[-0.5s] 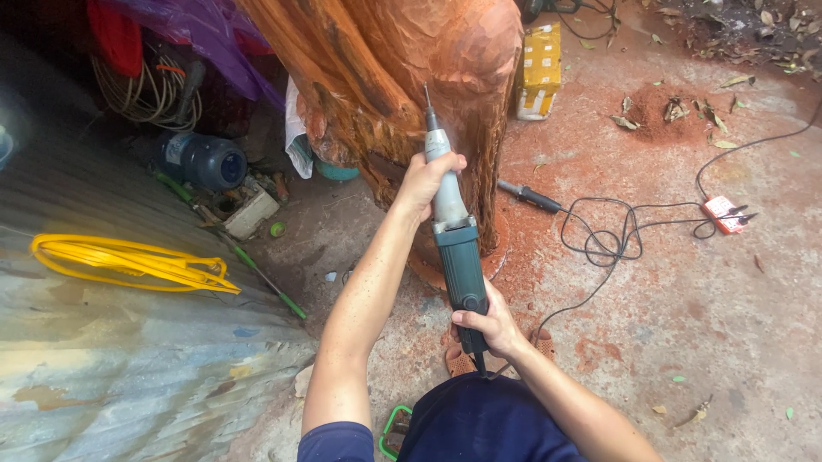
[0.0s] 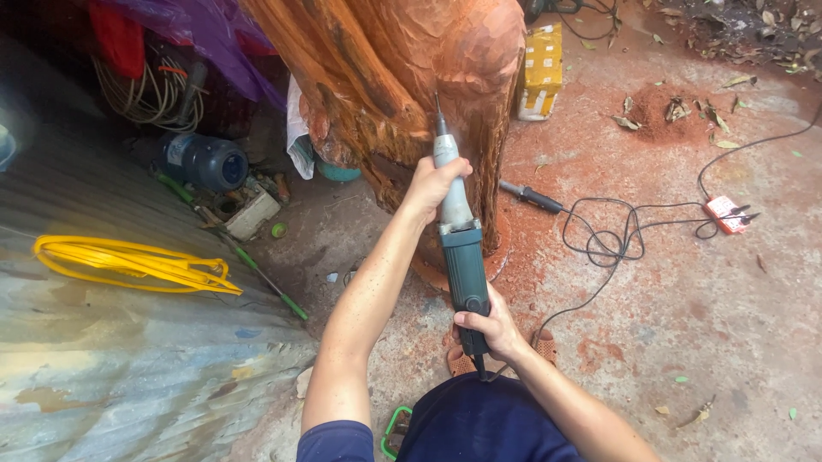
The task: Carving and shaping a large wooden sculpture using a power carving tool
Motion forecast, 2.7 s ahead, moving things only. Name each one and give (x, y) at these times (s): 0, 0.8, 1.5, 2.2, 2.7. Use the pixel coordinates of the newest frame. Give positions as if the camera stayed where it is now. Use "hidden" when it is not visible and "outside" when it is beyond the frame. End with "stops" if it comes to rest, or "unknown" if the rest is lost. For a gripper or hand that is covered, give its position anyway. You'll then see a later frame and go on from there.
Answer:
green and silver power carving tool: (460, 240) (467, 239) (477, 240) (473, 240) (471, 243)

